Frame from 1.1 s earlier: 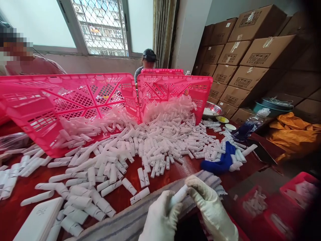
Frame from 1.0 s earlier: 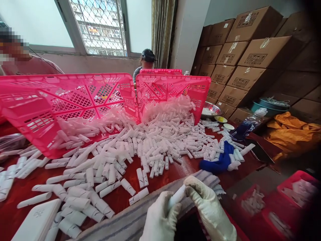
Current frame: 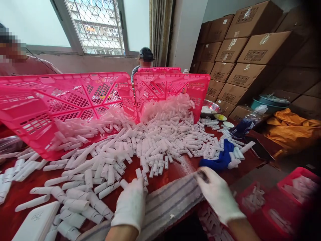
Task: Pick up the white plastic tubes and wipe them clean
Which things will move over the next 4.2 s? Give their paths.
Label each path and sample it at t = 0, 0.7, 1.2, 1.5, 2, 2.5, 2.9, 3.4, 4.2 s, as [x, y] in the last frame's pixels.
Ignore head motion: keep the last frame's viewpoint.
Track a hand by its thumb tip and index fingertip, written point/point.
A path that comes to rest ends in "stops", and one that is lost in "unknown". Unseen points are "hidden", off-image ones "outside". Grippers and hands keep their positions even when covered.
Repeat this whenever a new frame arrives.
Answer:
white plastic tube: [124, 185] [166, 181] [171, 188] [172, 189] [175, 186] [221, 219] hidden hidden hidden
white plastic tube: [139, 174] [139, 174] [139, 174] [139, 174] [139, 174] [139, 174] [139, 172] [157, 181] [169, 184]
left hand: [142, 188]/[146, 182] [167, 181]/[160, 178] [170, 191]/[168, 188] [172, 196]/[170, 187] [168, 187]/[171, 199] [147, 182]/[150, 176] [134, 173]/[138, 171] [158, 185]/[158, 179] [167, 194]/[164, 184]
right hand: [197, 176]/[196, 174] [175, 179]/[171, 174] [183, 175]/[181, 180] [175, 175]/[169, 179] [178, 179]/[178, 183] [206, 195]/[209, 195] [175, 161]/[171, 154] [171, 175]/[170, 172] [182, 170]/[177, 167]

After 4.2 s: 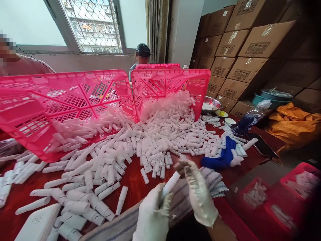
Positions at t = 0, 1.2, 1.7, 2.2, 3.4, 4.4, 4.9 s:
white plastic tube: [170, 184] [180, 198] [183, 199] hidden hidden hidden hidden
white plastic tube: [121, 200] [121, 200] [121, 200] [125, 187] [168, 184] hidden hidden
white plastic tube: hidden hidden hidden hidden [122, 200] [126, 199] [146, 179]
left hand: [168, 194]/[165, 184] [172, 194]/[183, 211] [182, 199]/[190, 214] [126, 189]/[124, 181] [167, 187]/[168, 195] [136, 202]/[136, 191] [149, 178]/[149, 176]
right hand: [183, 170]/[177, 166] [184, 189]/[180, 187] [186, 203]/[184, 195] [179, 162]/[177, 156] [181, 171]/[173, 169] unknown

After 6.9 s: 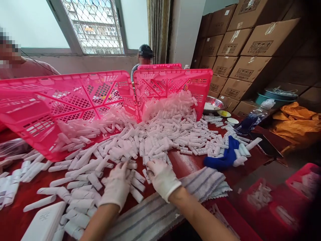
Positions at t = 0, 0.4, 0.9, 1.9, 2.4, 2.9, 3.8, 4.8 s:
white plastic tube: hidden hidden [159, 182] [170, 188] [175, 197] hidden hidden hidden
white plastic tube: hidden hidden hidden [144, 182] [144, 182] [147, 180] [158, 182] [169, 184]
left hand: [131, 170]/[128, 162] [131, 184]/[130, 177] [159, 187]/[163, 182] [171, 195]/[169, 187] [176, 197]/[176, 210] [138, 185]/[149, 175] [165, 184]/[162, 176] [166, 193]/[163, 186]
right hand: [148, 173]/[147, 170] [156, 183]/[152, 178] [182, 165]/[180, 162] [175, 172]/[170, 175] [180, 190]/[178, 199] [185, 176]/[183, 170] [165, 172]/[169, 170] [176, 166]/[180, 166]

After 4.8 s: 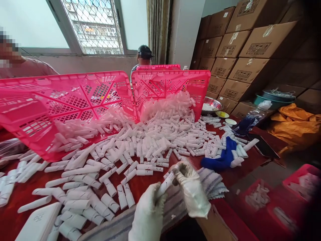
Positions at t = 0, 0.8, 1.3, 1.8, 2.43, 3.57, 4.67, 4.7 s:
white plastic tube: [166, 185] [166, 185] [196, 213] hidden hidden hidden hidden hidden
white plastic tube: [129, 195] [129, 195] [129, 195] [152, 179] [169, 188] hidden hidden hidden
white plastic tube: [145, 173] [145, 173] [145, 173] [145, 173] [145, 173] [145, 168] [167, 185] [168, 186]
left hand: [162, 193]/[160, 186] [167, 191]/[167, 198] [165, 194]/[166, 189] [155, 181]/[157, 174] [169, 190]/[168, 191] [143, 175]/[147, 166] [167, 188]/[168, 200] [166, 189]/[168, 202]
right hand: [173, 166]/[177, 167] [172, 173]/[173, 180] [195, 193]/[196, 195] [167, 172]/[165, 169] [180, 171]/[171, 171] unknown

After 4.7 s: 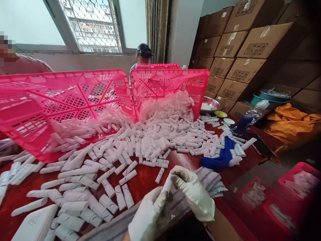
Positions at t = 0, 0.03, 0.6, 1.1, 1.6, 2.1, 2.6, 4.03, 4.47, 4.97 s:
white plastic tube: [167, 185] [168, 187] [174, 196] [177, 199] hidden hidden hidden hidden hidden hidden
white plastic tube: [127, 195] [127, 195] [127, 195] [127, 195] [137, 188] [145, 182] [161, 190] hidden hidden hidden
white plastic tube: hidden hidden hidden hidden hidden hidden [121, 191] [121, 191] [140, 184] [149, 181]
short white plastic tube: [160, 175] [160, 175] [160, 175] [160, 175] [160, 175] [163, 175] [167, 179] hidden hidden hidden
short white plastic tube: hidden hidden hidden hidden hidden hidden hidden [163, 165] [161, 165] [166, 178]
left hand: [167, 189]/[167, 201] [166, 190]/[167, 203] [167, 195]/[177, 212] [171, 196]/[178, 209] [140, 200]/[145, 197] [145, 181]/[142, 176] [162, 194]/[160, 188] [138, 199]/[145, 190] [143, 182]/[139, 176] [147, 179]/[145, 178]
right hand: [170, 176]/[170, 178] [170, 177]/[170, 179] [183, 183]/[180, 186] [181, 187]/[181, 192] [207, 197]/[203, 192] [163, 174]/[161, 170] [169, 171]/[164, 174] unknown

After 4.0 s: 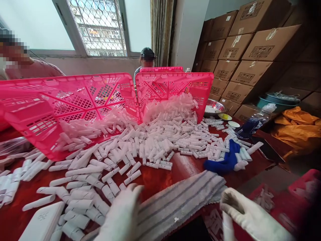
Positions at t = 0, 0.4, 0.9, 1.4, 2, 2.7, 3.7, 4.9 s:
white plastic tube: [123, 188] [144, 184] [153, 181] [165, 190] [170, 190] hidden hidden hidden
white plastic tube: [132, 177] [132, 177] [132, 177] [132, 177] [132, 177] [134, 175] [167, 182] hidden
short white plastic tube: [166, 166] [164, 166] [169, 179] hidden hidden hidden hidden hidden
left hand: [142, 200]/[148, 190] [146, 183]/[143, 176] [151, 179]/[149, 178] [166, 192]/[165, 188] [165, 197]/[162, 189] [138, 181]/[140, 168] [161, 186]/[164, 202] [141, 171]/[143, 163]

